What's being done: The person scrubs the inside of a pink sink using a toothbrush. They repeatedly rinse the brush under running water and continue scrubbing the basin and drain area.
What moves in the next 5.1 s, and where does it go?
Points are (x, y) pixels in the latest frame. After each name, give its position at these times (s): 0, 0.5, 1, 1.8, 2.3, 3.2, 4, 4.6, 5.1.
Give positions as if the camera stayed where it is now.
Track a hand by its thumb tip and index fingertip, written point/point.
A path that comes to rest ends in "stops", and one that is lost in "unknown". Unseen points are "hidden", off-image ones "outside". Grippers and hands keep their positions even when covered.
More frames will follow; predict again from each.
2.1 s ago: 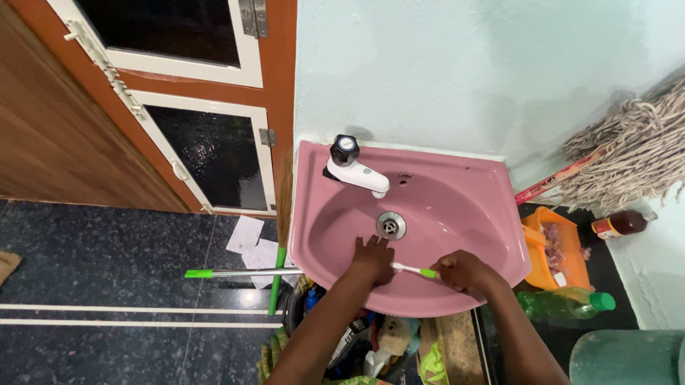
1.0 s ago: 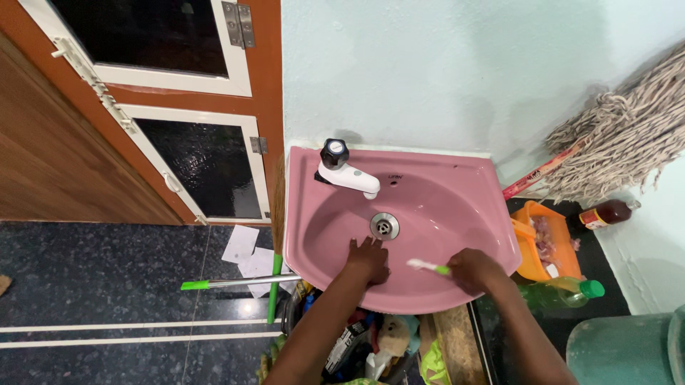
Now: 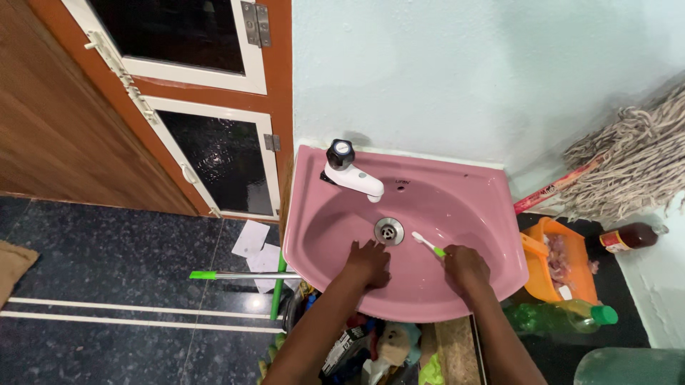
white and green toothbrush: (432, 247) (421, 253) (422, 244) (426, 237) (395, 231) (398, 229) (364, 228) (358, 212) (371, 211)
left hand: (386, 279)/(384, 259) (387, 278)/(384, 259) (388, 278)/(386, 259) (387, 274)/(384, 252) (381, 260)/(370, 231) (379, 258)/(368, 229) (366, 259)/(354, 243) (365, 262)/(353, 246) (359, 259)/(353, 246)
right hand: (446, 260)/(445, 256) (437, 263)/(433, 260) (436, 257)/(435, 252) (438, 252)/(436, 248) (406, 247)/(403, 242) (410, 242)/(407, 236) (382, 236)/(376, 230) (369, 220)/(367, 212) (389, 221)/(384, 213)

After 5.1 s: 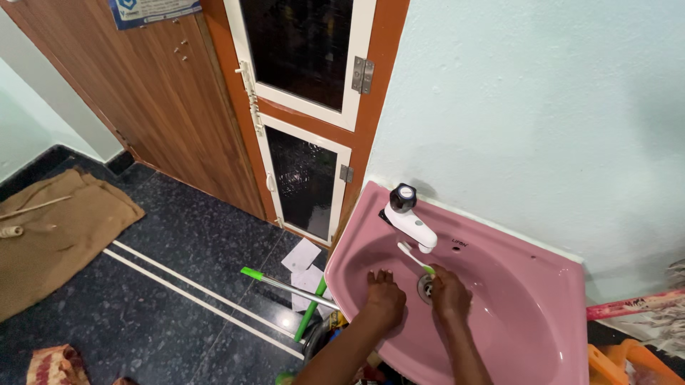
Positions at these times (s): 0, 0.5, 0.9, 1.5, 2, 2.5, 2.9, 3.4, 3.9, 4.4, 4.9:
white and green toothbrush: (421, 263) (461, 239) (474, 234) (483, 241) (492, 247) (498, 246) (519, 253) (509, 247) (512, 256) (503, 250) (507, 257)
left hand: (395, 307)/(393, 292) (400, 309)/(396, 287) (393, 319)/(396, 291) (404, 309)/(400, 290) (408, 305)/(401, 286) (452, 295)/(456, 263) (472, 287)/(475, 253) (458, 253)/(461, 231) (446, 238)/(450, 223) (453, 242)/(451, 234) (448, 250)/(453, 242)
right hand: (436, 279)/(434, 269) (487, 234)/(481, 242) (497, 217)/(493, 225) (502, 220)/(498, 227) (518, 228)/(513, 237) (533, 240)/(524, 246) (556, 249)/(545, 254) (546, 250)/(534, 252) (547, 255)/(533, 256) (535, 244)/(521, 248) (542, 255)/(533, 258)

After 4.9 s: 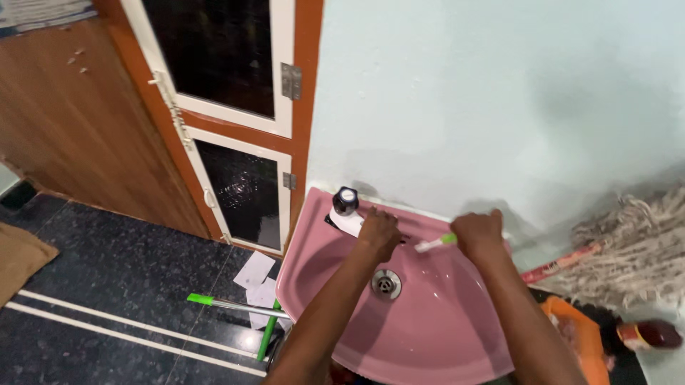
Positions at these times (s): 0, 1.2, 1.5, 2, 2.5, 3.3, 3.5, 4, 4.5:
white and green toothbrush: (440, 242) (464, 259) (459, 250) (432, 239) (431, 251) (446, 247) (470, 278) (474, 293) (474, 285)
right hand: (468, 235)/(461, 240) (487, 238)/(485, 243) (487, 236)/(482, 240) (458, 228)/(453, 233) (453, 237)/(448, 240) (475, 240)/(469, 245) (492, 257)/(488, 260) (492, 272)/(490, 272) (500, 267)/(495, 271)

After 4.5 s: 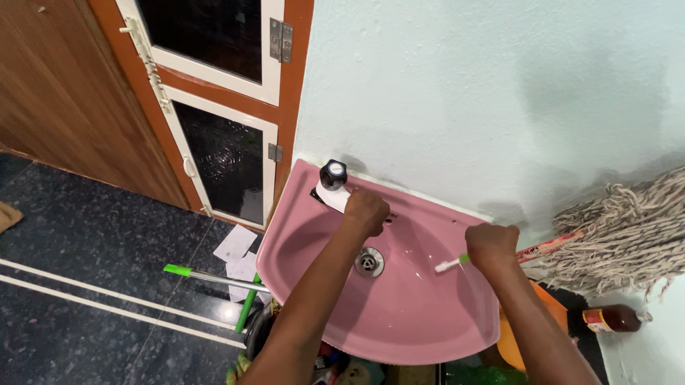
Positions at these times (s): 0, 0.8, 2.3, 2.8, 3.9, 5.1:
white and green toothbrush: (457, 261) (464, 261) (427, 233) (415, 229) (431, 258) (445, 258)
right hand: (483, 245)/(478, 248) (488, 241)/(484, 243) (453, 227)/(449, 232) (436, 221)/(435, 228) (445, 246)/(448, 244) (469, 253)/(466, 256)

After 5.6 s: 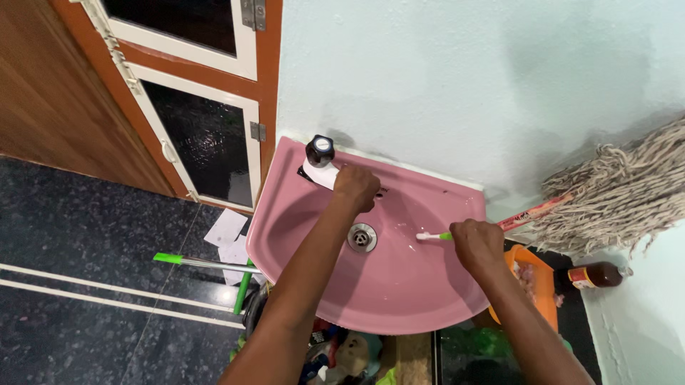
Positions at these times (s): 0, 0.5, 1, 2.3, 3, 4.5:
white and green toothbrush: (439, 236) (450, 249) (466, 273) (480, 259) (486, 279) (457, 290)
left hand: (363, 199)/(364, 195) (365, 200)/(365, 197) (363, 199)/(363, 196) (442, 268)/(447, 237) (470, 302)/(461, 262) (453, 319)/(437, 285)
right hand: (463, 234)/(460, 236) (479, 248)/(472, 250) (492, 262)/(489, 264) (510, 261)/(505, 261) (518, 276)/(517, 279) (472, 291)/(481, 287)

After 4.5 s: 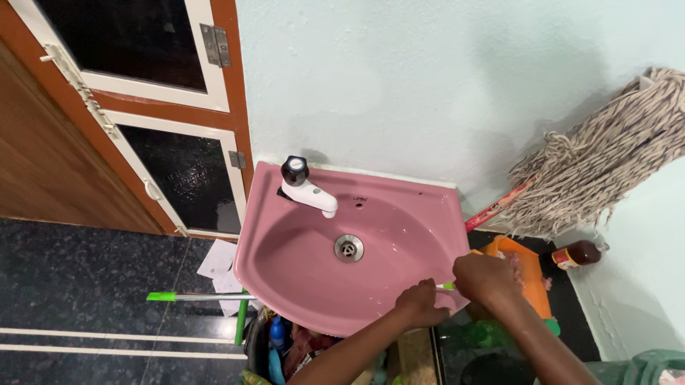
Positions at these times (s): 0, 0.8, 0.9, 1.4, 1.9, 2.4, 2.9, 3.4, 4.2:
white and green toothbrush: (445, 286) (437, 284) (441, 279) (434, 292) (437, 285) (427, 292) (428, 288) (418, 282) (413, 278)
left hand: (448, 314)/(430, 283) (439, 315)/(423, 291) (436, 317)/(420, 289) (439, 319)/(413, 279) (438, 322)/(414, 280) (443, 325)/(416, 282) (428, 317)/(409, 280) (418, 302)/(407, 280) (416, 292)/(407, 276)
right hand: (459, 284)/(468, 279) (458, 278)/(457, 279) (462, 278)/(461, 279) (454, 290)/(453, 290) (459, 291)/(458, 289) (445, 299)/(444, 297) (451, 299)/(449, 298) (436, 287)/(436, 287) (423, 292)/(426, 289)

